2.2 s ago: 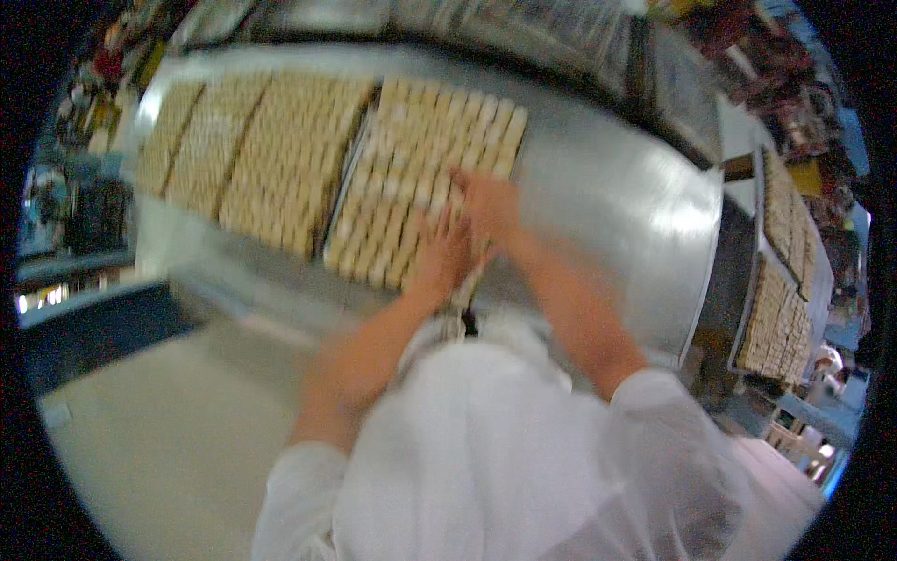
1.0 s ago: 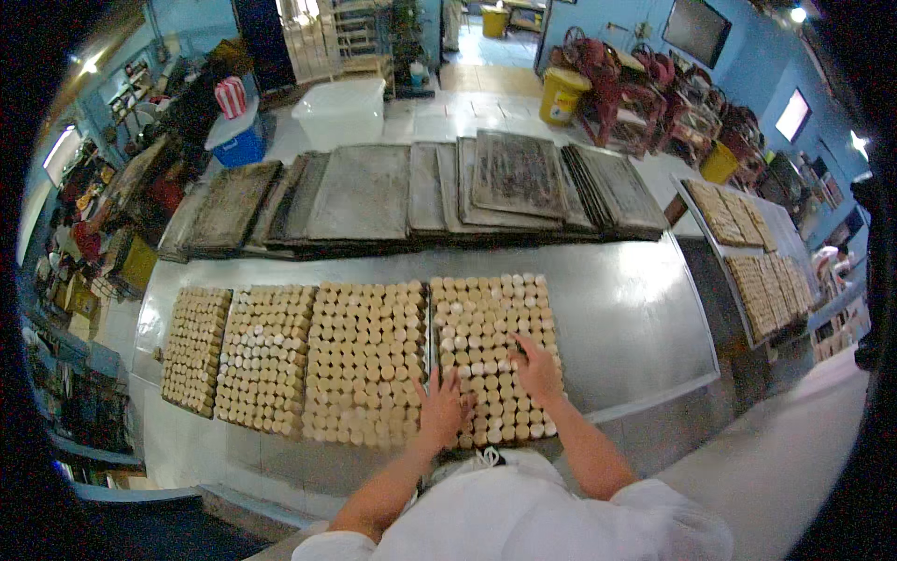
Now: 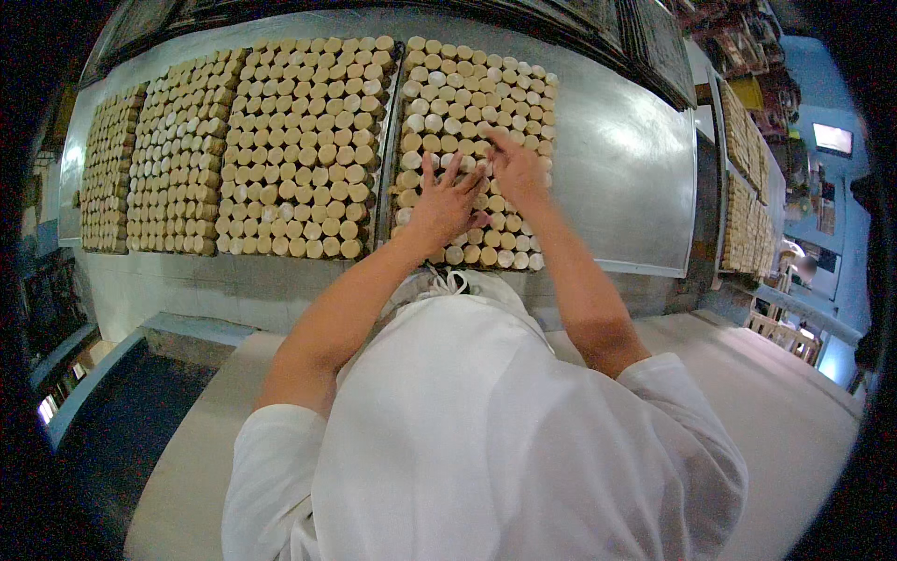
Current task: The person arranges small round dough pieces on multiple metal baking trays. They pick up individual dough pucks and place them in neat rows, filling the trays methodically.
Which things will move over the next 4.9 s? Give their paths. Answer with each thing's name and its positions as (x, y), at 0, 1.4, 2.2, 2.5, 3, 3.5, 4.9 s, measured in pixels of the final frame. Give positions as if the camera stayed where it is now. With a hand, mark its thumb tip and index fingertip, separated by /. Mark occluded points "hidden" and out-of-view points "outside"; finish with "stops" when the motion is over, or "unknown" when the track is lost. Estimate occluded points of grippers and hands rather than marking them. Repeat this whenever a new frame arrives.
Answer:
small dark-handled knife: (495, 144) (416, 124) (437, 57) (459, 62) (431, 110) (467, 110) (472, 121)
left hand: (486, 217)/(483, 172) (433, 198)/(413, 165) (441, 151)/(416, 117) (450, 147)/(424, 110) (446, 167)/(432, 133) (446, 193)/(438, 156) (469, 178)/(460, 141)
right hand: (495, 143)/(491, 121) (413, 132)/(406, 113) (431, 67)/(428, 47) (444, 73)/(444, 55) (433, 112)/(429, 93) (456, 127)/(451, 101) (480, 119)/(476, 95)

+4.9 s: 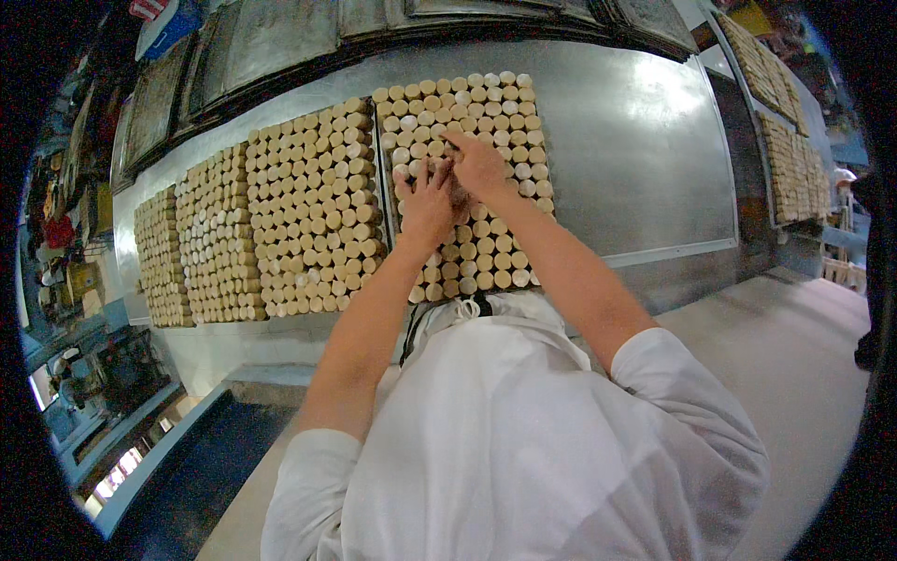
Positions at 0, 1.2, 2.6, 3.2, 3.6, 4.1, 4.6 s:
small dark-handled knife: (451, 144) (470, 107) (506, 134) (507, 111) (538, 109) (532, 152) (554, 126)
left hand: (470, 198)/(452, 164) (494, 180)/(474, 139) (511, 209)/(499, 167) (516, 173)/(495, 140) (529, 181)/(512, 144) (526, 205)/(518, 169) (538, 196)/(533, 160)
right hand: (458, 140)/(447, 118) (471, 110)/(464, 97) (502, 140)/(498, 121) (503, 111)/(501, 95) (527, 119)/(526, 99) (531, 149)/(528, 130) (542, 133)/(544, 118)

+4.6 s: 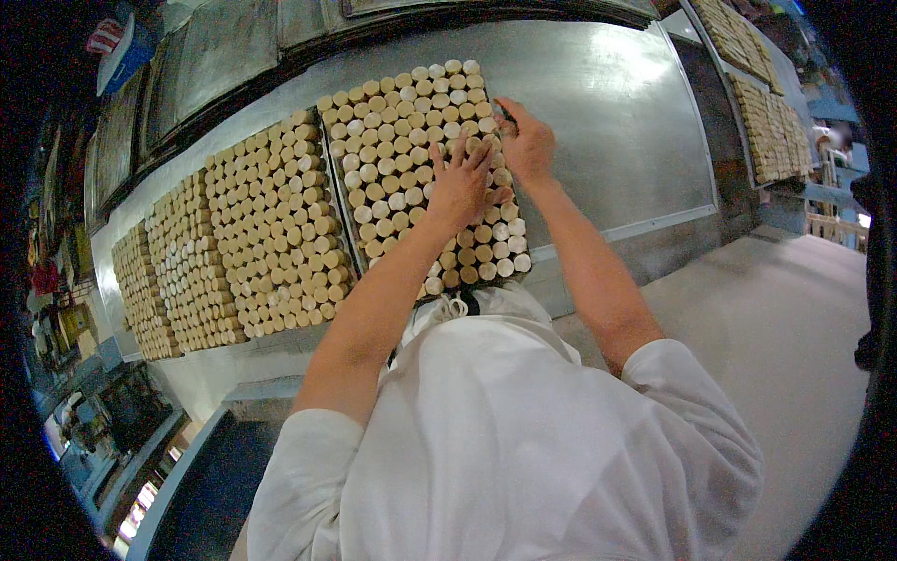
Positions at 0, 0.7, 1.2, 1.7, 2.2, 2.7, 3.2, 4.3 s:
small dark-handled knife: (506, 114) (400, 81) (345, 103) (339, 94) (348, 57) (366, 95) (366, 122) (368, 60)
left hand: (499, 188)/(489, 151) (403, 153)/(371, 131) (346, 175)/(346, 140) (343, 151)/(346, 125) (347, 123)/(333, 104) (382, 153)/(352, 111) (390, 186)/(362, 143) (394, 132)/(361, 105)
right hand: (495, 123)/(496, 106) (396, 89)/(384, 69) (337, 116)/(332, 100) (335, 97)/(339, 82) (337, 67)/(338, 50) (355, 101)/(358, 84) (365, 123)/(358, 103) (359, 72)/(355, 54)

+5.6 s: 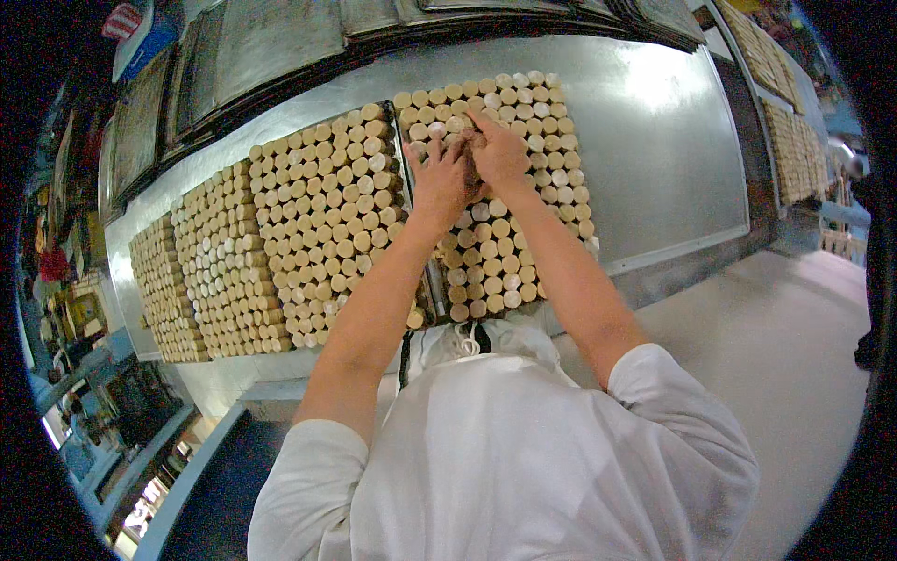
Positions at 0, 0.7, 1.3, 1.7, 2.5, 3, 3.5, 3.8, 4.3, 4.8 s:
small dark-handled knife: (474, 125) (491, 94) (473, 68) (508, 58) (515, 109) (520, 76) (520, 51) (535, 57) (528, 101) (565, 100)
left hand: (483, 184)/(465, 139) (505, 160)/(485, 124) (492, 128)/(464, 93) (504, 129)/(476, 91) (513, 175)/(494, 137) (534, 145)/(508, 104) (525, 123)/(498, 83) (530, 123)/(511, 89) (531, 156)/(515, 119) (551, 167)/(538, 130)
right hand: (475, 129)/(472, 106) (485, 97)/(484, 81) (472, 76)/(465, 58) (499, 69)/(496, 48) (516, 112)/(511, 91) (516, 80)/(515, 63) (512, 56)/(509, 41) (529, 63)/(527, 45) (528, 107)/(523, 88) (557, 105)/(561, 86)

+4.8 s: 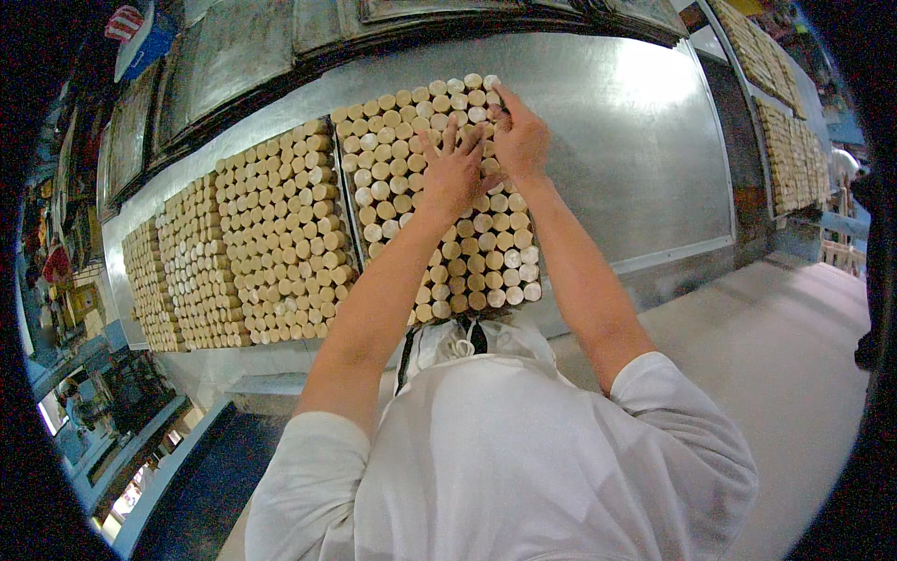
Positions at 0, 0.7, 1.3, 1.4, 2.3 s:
small dark-handled knife: (502, 102) (478, 80) (498, 61) (496, 64) (515, 116)
left hand: (493, 173)/(480, 135) (499, 137)/(478, 99) (513, 131)/(488, 88) (516, 134)/(490, 90) (521, 195)/(503, 145)
right hand: (493, 108)/(497, 88) (472, 80)/(471, 67) (495, 67)/(489, 47) (492, 72)/(487, 52) (521, 122)/(506, 99)

